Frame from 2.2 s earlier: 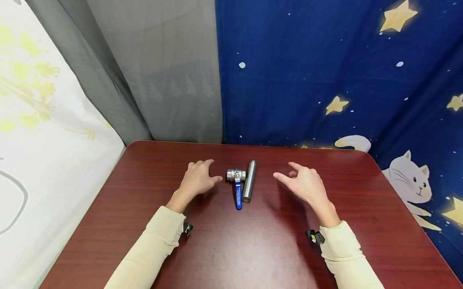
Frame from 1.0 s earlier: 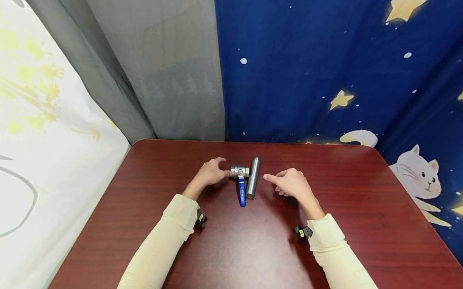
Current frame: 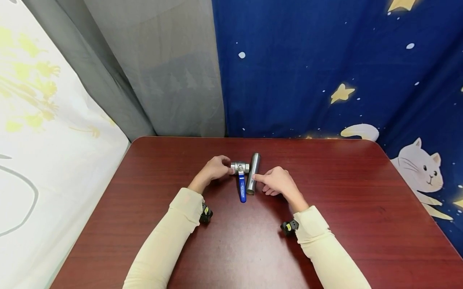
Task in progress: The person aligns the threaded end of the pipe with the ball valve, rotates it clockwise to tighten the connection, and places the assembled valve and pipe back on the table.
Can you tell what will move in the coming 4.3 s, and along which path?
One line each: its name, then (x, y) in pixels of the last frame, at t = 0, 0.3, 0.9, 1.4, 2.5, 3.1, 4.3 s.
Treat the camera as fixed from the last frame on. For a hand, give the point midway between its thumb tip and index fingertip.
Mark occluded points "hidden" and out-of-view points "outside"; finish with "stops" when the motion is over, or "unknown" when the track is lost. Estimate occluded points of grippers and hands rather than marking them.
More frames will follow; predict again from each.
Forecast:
threaded steel pipe: (253, 173) (253, 173) (253, 173) (254, 173) (255, 172) (257, 166) (264, 153)
right hand: (253, 181) (251, 183) (248, 186) (246, 186) (250, 185) (256, 176) (265, 150)

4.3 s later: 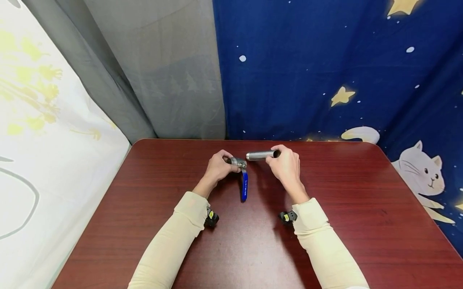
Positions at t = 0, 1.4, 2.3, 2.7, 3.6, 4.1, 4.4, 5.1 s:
ball valve with blue handle: (241, 166) (235, 154) stops
threaded steel pipe: (265, 155) (272, 144) (276, 148) (274, 149) (273, 151) stops
left hand: (232, 165) (226, 153) stops
right hand: (266, 153) (281, 144) (288, 146) (287, 148) (286, 149) stops

